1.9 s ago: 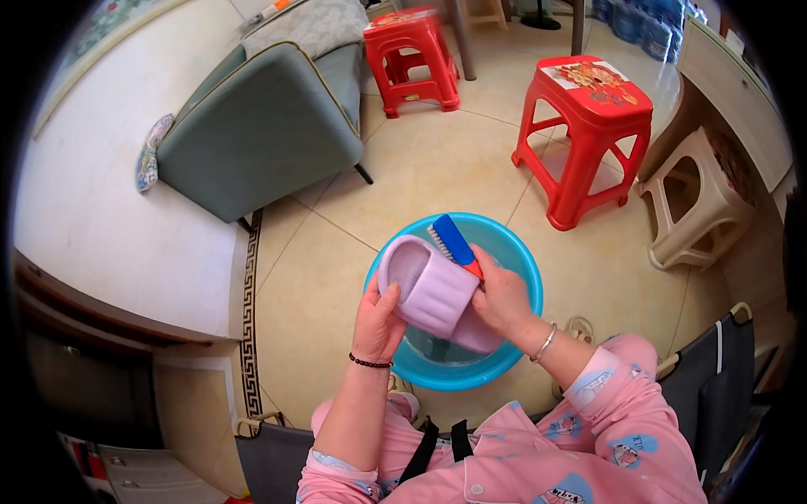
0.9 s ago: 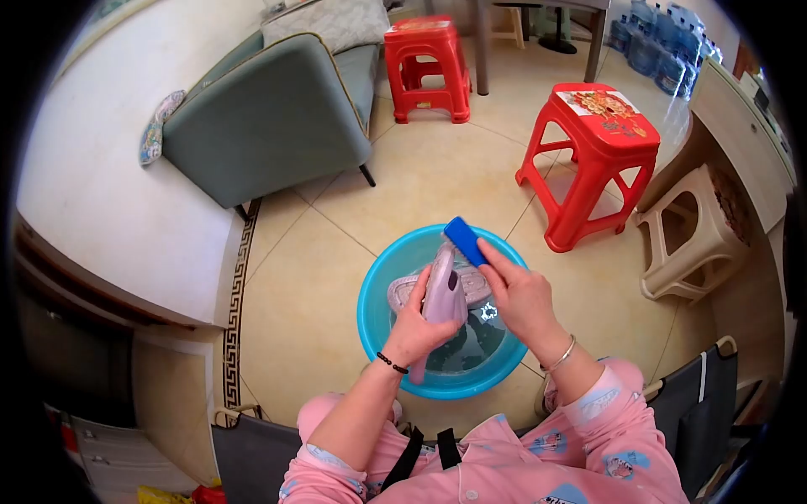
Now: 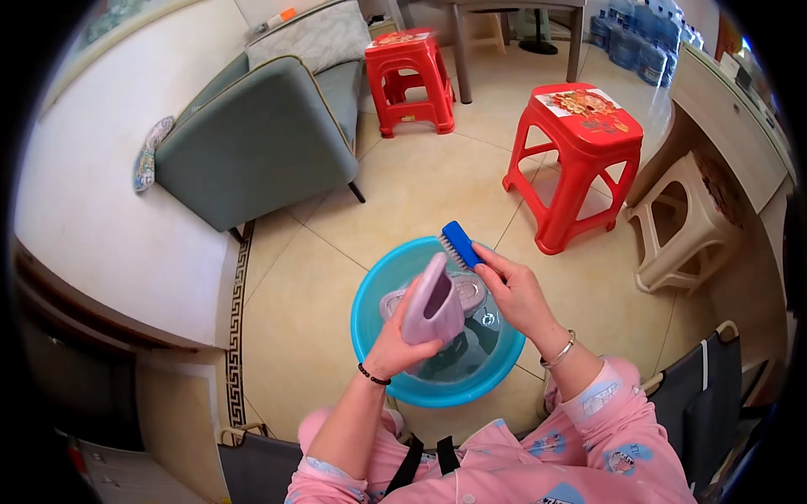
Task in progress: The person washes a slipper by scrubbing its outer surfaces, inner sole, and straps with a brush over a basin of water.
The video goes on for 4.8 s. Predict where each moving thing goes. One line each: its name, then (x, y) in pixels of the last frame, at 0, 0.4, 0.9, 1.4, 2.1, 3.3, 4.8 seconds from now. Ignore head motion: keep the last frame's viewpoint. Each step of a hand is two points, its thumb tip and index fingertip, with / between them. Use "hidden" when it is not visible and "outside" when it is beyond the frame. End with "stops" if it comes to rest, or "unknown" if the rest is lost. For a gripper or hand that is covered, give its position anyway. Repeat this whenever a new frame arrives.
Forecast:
lilac slipper: (432, 311) (432, 314) (427, 311) (426, 313) (427, 314) (412, 315) (411, 312)
blue scrub brush with red handle: (464, 251) (463, 251) (462, 264) (465, 261) (434, 281) (441, 280) (442, 283)
left hand: (440, 343)/(425, 279) (441, 343)/(435, 299) (433, 343)/(433, 296) (426, 343)/(429, 303) (446, 337)/(433, 284) (379, 289)/(418, 281) (374, 291)/(410, 280)
right hand: (478, 268)/(475, 245) (475, 270)/(474, 249) (475, 275)/(473, 255) (476, 273)/(474, 253) (457, 298)/(452, 265) (454, 307)/(450, 271) (455, 307)/(452, 279)

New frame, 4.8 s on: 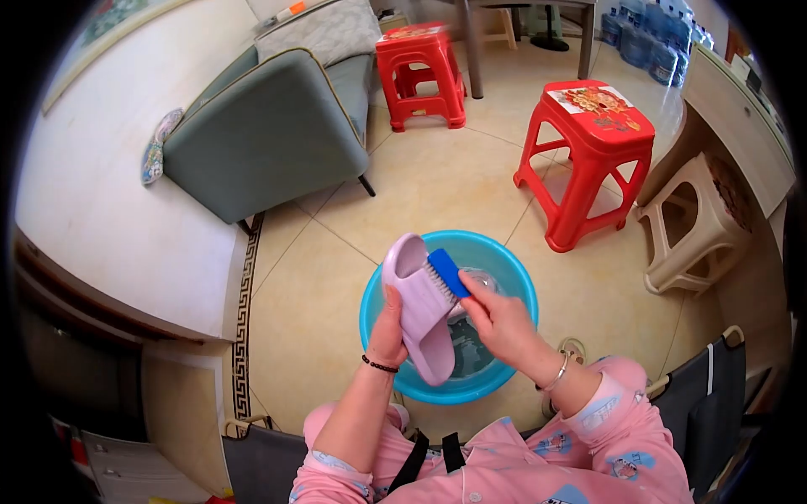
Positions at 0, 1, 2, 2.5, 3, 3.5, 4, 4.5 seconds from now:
blue scrub brush with red handle: (453, 278) (450, 282) (436, 294) (453, 278) (470, 265) (463, 273) (435, 292) (438, 296)
left hand: (383, 285)/(419, 275) (380, 281)/(412, 268) (382, 289)/(413, 274) (384, 291)/(410, 275) (372, 290)/(404, 272) (354, 280)/(398, 263) (365, 281)/(410, 266) (394, 284)/(425, 275)
right hand: (465, 303)/(462, 274) (460, 307)/(461, 270) (448, 323)/(446, 284) (463, 309)/(461, 275) (475, 288)/(476, 255) (473, 296)/(472, 268) (455, 320)/(453, 282) (457, 315)/(452, 282)

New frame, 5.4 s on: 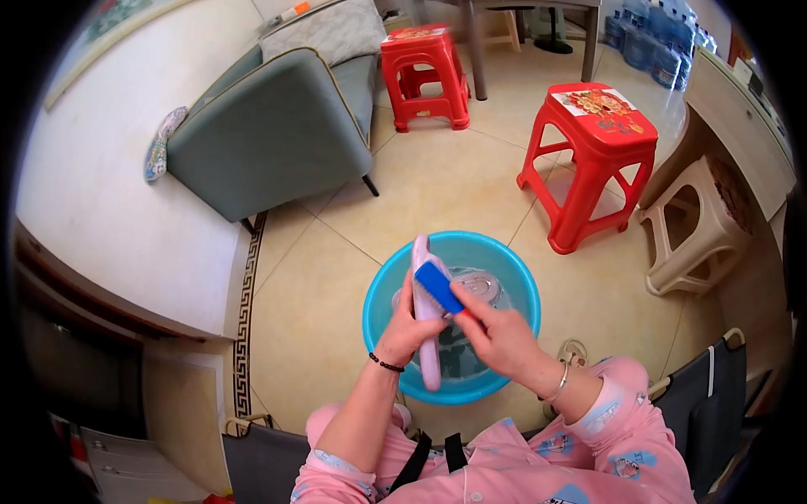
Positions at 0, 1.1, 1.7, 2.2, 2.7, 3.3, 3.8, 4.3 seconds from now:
lilac slipper: (426, 310) (428, 298) (430, 293) (421, 289) (428, 295) (428, 304) stops
blue scrub brush with red handle: (444, 292) (470, 267) (460, 274) (456, 281) (473, 263) (460, 275) (445, 289) (467, 258)
left hand: (445, 324)/(422, 265) (434, 325)/(416, 265) (427, 312)/(409, 268) (418, 302)/(400, 270) (421, 296)/(412, 275) (419, 295)/(429, 288) (417, 297)/(435, 299) (426, 298)/(437, 291)
right hand: (461, 316)/(459, 283) (477, 290)/(477, 264) (471, 303)/(472, 273) (466, 306)/(463, 277) (479, 286)/(480, 258) (471, 302)/(472, 268) (461, 314)/(460, 276) (477, 284)/(477, 250)

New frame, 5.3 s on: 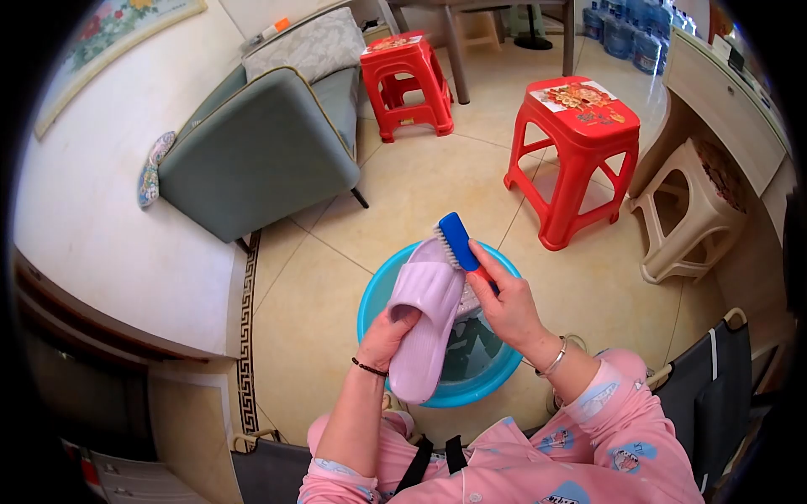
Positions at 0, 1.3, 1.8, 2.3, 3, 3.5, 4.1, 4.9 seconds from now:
lilac slipper: (426, 316) (430, 313) (429, 317) (429, 318) (424, 313) (411, 304) (420, 318) (416, 313)
blue scrub brush with red handle: (463, 249) (447, 263) (429, 291) (438, 276) (441, 270) (432, 292) (437, 276) (414, 319)
left hand: (419, 309)/(424, 292) (423, 321)/(414, 282) (417, 324)/(408, 286) (414, 322)/(404, 286) (405, 323)/(398, 283) (399, 311)/(389, 277) (409, 303)/(414, 293) (412, 306)/(424, 302)
right hand: (470, 278)/(473, 242) (460, 293)/(458, 256) (450, 310)/(441, 275) (450, 307)/(444, 273) (453, 298)/(452, 262) (450, 318)/(441, 283) (452, 308)/(448, 273) (435, 344)/(424, 309)

